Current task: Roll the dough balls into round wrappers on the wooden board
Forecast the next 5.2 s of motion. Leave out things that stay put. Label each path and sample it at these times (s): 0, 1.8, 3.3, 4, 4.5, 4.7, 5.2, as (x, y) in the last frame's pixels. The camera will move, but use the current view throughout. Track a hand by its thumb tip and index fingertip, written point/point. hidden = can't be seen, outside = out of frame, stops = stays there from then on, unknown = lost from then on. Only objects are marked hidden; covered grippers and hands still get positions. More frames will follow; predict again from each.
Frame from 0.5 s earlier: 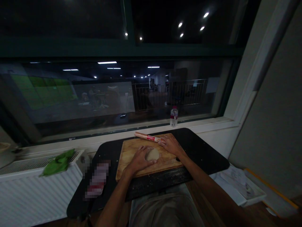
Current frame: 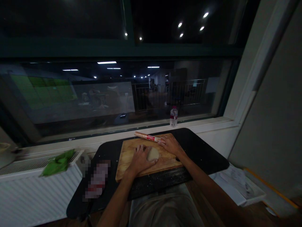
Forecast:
wooden rolling pin with red label: (151, 138) (150, 151) (150, 163) (149, 153) (147, 149) (148, 152) (147, 154)
right hand: (159, 142)/(158, 139) (158, 143)/(157, 137) (163, 159)/(161, 150) (156, 142)/(154, 135) unknown

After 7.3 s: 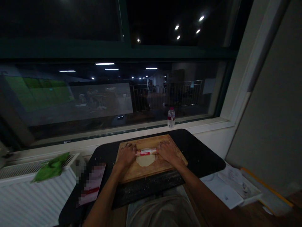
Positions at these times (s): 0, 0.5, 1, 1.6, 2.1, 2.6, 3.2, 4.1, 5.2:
wooden rolling pin with red label: (146, 152) (147, 157) (147, 161) (148, 161) (147, 154) (145, 151) (145, 154) (145, 162) (146, 155)
left hand: (134, 150)/(136, 147) (132, 157)/(134, 152) (133, 161)/(133, 157) (133, 163)/(131, 160) (133, 152)/(133, 150) (132, 146)/(133, 145) (132, 150)/(134, 147) (131, 154)/(133, 151) (132, 157)/(133, 152)
right hand: (159, 146)/(159, 146) (160, 151)/(160, 147) (162, 158)/(160, 151) (161, 156)/(158, 149) (156, 145)/(154, 144) (152, 140)/(152, 141) (154, 146)/(155, 148) (156, 169)/(153, 158) (154, 145)/(152, 143)

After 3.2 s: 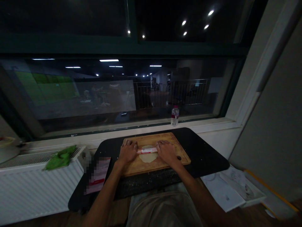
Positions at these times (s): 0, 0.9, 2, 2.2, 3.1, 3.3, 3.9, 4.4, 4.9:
wooden rolling pin with red label: (148, 150) (148, 158) (149, 152) (149, 155) (152, 158) (151, 157) (149, 152) (149, 156) (150, 159)
left hand: (135, 146)/(137, 144) (134, 149)/(136, 147) (136, 153)/(136, 148) (137, 157)/(137, 152) (141, 161)/(140, 154) (145, 160)/(140, 152) (140, 148)/(142, 144) (137, 150)/(140, 147) (138, 149)/(140, 146)
right hand: (157, 143)/(158, 145) (159, 165)/(156, 155) (157, 142)/(155, 141) (158, 144)/(156, 142) (163, 151)/(162, 144) (161, 150)/(161, 144) (155, 144)/(156, 142) (160, 154)/(159, 149) (161, 165)/(158, 153)

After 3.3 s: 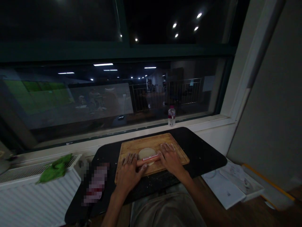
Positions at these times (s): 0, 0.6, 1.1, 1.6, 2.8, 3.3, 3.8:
left hand: (144, 163)/(139, 155) (138, 151)/(140, 147) (135, 154)/(139, 149) (136, 152)/(139, 149) unknown
right hand: (159, 151)/(159, 145) (153, 145)/(154, 144) (159, 156)/(158, 151) (160, 167)/(157, 155) (158, 143)/(157, 144) (160, 159)/(158, 151) (160, 160)/(158, 151)

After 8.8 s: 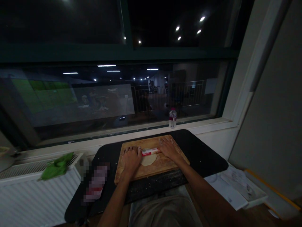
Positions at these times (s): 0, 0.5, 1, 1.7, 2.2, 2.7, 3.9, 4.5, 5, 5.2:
wooden rolling pin with red label: (150, 152) (151, 155) (151, 154) (151, 156) (152, 152) (152, 154) (151, 158) stops
left hand: (139, 147)/(137, 150) (139, 148)/(139, 150) (140, 148)/(140, 148) (141, 149)/(141, 148) stops
right hand: (161, 145)/(158, 141) (163, 152)/(162, 147) (161, 147)/(161, 146) (160, 155)/(160, 148) (160, 143)/(160, 140) (162, 148)/(161, 143) (159, 164)/(161, 153) (158, 164)/(160, 153) (157, 153)/(156, 147) (158, 154)/(156, 150)

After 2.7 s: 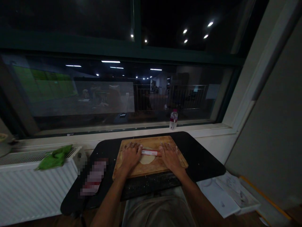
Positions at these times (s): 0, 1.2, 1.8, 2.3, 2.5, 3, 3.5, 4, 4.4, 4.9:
right hand: (161, 148)/(160, 143) (158, 163)/(160, 153) (157, 163)/(159, 153) (156, 152)/(155, 146) (156, 153)/(155, 150) (152, 160)/(154, 157) (155, 148)/(157, 146) (154, 156)/(156, 155) (156, 148)/(157, 146) (156, 155)/(158, 150)

